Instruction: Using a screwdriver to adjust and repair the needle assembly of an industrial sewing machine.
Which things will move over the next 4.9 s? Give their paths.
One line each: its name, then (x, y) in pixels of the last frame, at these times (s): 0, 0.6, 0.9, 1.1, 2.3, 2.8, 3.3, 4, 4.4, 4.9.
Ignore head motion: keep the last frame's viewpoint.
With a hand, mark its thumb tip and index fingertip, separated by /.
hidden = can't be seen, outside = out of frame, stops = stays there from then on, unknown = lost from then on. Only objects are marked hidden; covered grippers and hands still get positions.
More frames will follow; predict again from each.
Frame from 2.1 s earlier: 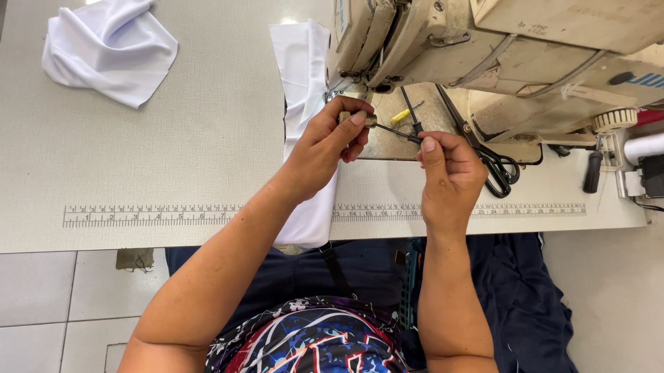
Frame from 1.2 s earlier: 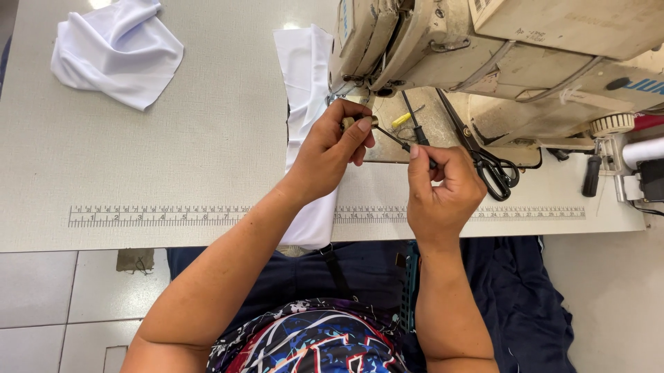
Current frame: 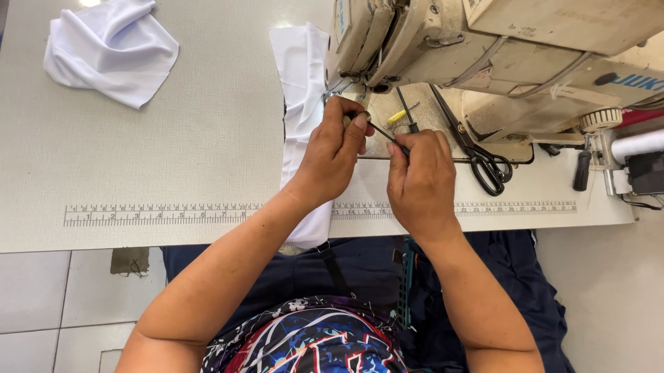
small black screwdriver: (396, 144) (390, 144) (384, 138) (383, 134) (368, 129) (367, 133) (365, 131) hidden hidden hidden
right hand: (395, 143)/(399, 142) (384, 146)/(393, 145) (396, 140)/(384, 155) (387, 141)/(389, 150) (379, 137)/(378, 143) (379, 136)/(370, 145) (376, 132)/(365, 141) (374, 131)/(371, 147) (374, 134)/(367, 145) (427, 119)/(427, 116)

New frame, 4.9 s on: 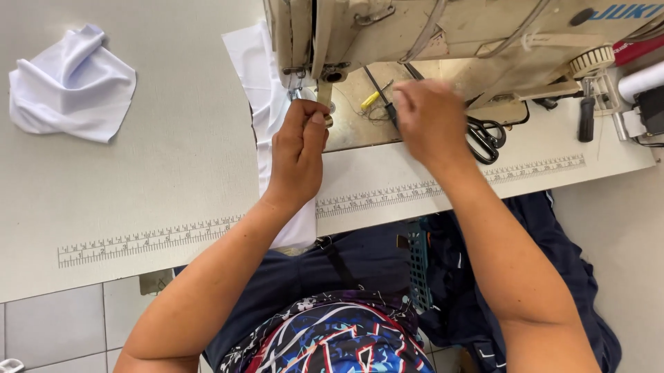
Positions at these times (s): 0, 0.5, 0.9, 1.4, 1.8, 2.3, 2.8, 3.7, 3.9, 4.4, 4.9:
small yellow screwdriver: (373, 96) (377, 114) (365, 144) (360, 143) (357, 143) (336, 130) (333, 129) hidden hidden hidden hidden
right hand: (397, 98)/(398, 94) (379, 128)/(385, 115) (360, 143)/(360, 139) (352, 136)/(350, 140) (350, 135)/(348, 141) (344, 131)/(343, 141) (342, 131)/(340, 143) (336, 125)/(326, 138) stops

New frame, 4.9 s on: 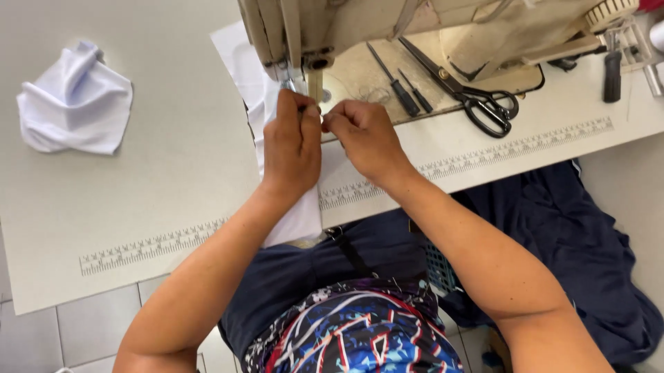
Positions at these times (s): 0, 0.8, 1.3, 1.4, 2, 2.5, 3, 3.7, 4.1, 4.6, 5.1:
thread tension assembly with beige knob: hidden hidden hidden hidden hidden (313, 114) (319, 111) (322, 97) (320, 88) (320, 88) (323, 79)
small yellow screwdriver: hidden hidden hidden hidden hidden (363, 124) (371, 111) (381, 94) stops
left hand: (308, 112)/(311, 111) (307, 112)/(312, 113) (309, 114)/(313, 114) (309, 114)/(313, 115) (309, 114)/(313, 114) (317, 115)/(314, 101) (324, 117)/(324, 98) (344, 112)/(315, 81) (348, 102)/(314, 81) (346, 97)/(316, 86) (348, 84)/(315, 84)
right hand: (331, 117)/(327, 130) (333, 120)/(336, 130) (330, 118)/(333, 131) (329, 117)/(334, 131) (330, 115)/(333, 130) (347, 113)/(349, 117) (367, 107)/(358, 97) (338, 81)/(332, 70) (341, 72)/(337, 66) (341, 77)/(335, 68) (352, 77)/(339, 67)

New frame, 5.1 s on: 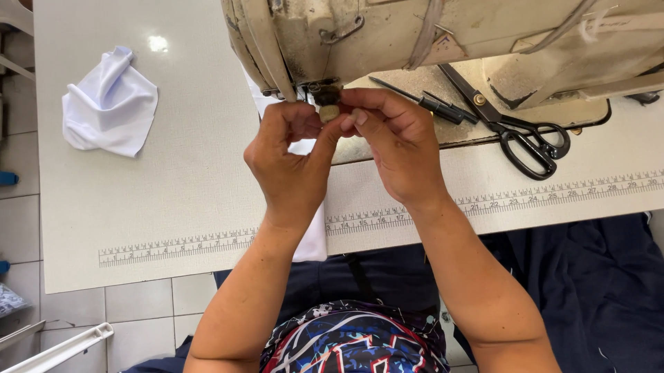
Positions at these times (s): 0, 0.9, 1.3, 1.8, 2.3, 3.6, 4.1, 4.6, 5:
long black screwdriver: (420, 102) (420, 102) (423, 101) (433, 78) (400, 101) (404, 98) (395, 102) (384, 100) (381, 96)
left hand: (348, 116)/(311, 114) (341, 109)/(334, 107) (340, 111)/(330, 109) (328, 158)/(317, 157) (376, 96)/(387, 91) (371, 87)/(381, 92) (369, 87)/(382, 85) (370, 87)/(381, 86) (371, 88)/(380, 81)
right hand: (355, 108)/(343, 95) (406, 123)/(400, 113) (455, 114)/(462, 99) (451, 91)/(452, 84) (429, 106)/(428, 96) (420, 104)/(420, 97) (405, 99)/(407, 109) (394, 95)/(395, 106) (393, 96)/(395, 110)

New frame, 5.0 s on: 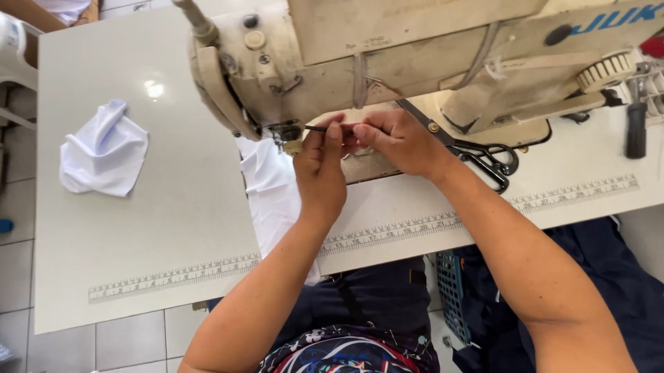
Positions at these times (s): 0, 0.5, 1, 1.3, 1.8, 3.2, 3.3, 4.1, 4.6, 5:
long black screwdriver: (348, 132) (352, 135) (344, 133) (350, 129) (349, 132) (328, 121) (331, 121) (347, 122) (358, 123) (346, 132)
left hand: (332, 126)/(341, 119) (331, 125)/(340, 120) (331, 124)/(342, 122) (329, 122)/(342, 122) (330, 124)/(341, 130) (367, 135)/(370, 129) (370, 134)/(373, 131) (379, 135)/(381, 128) (396, 140)/(394, 139) (400, 143)/(400, 137)
right hand: (356, 131)/(360, 142) (359, 134)/(353, 134) (344, 126)/(349, 143) (353, 132)/(357, 141) (348, 138)/(360, 145) (367, 137)/(385, 145) (367, 138)/(383, 147) (381, 153)/(382, 134) (433, 139)/(395, 94) (365, 131)/(350, 120)

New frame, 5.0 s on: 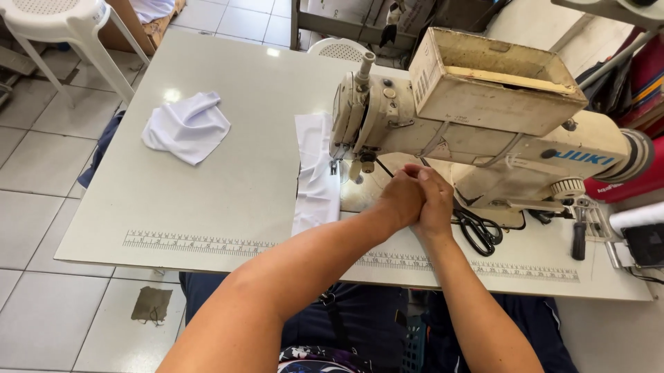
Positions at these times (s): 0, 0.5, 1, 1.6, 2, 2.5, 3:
long black screwdriver: (389, 173) (389, 169) (391, 170) (388, 169) (388, 172) (402, 197) (321, 265)
left hand: (419, 197)/(420, 193) (434, 189)/(433, 184) (416, 196)/(415, 192) (423, 193)/(418, 194) (424, 196)/(418, 198) (428, 224)/(428, 226) (381, 314)/(362, 303)
right hand: (418, 171)/(404, 163) (417, 165)/(414, 172) (413, 170)/(410, 164) (427, 163)/(420, 166) (421, 167)/(425, 160) (425, 176)/(419, 171) (364, 169)/(376, 183)

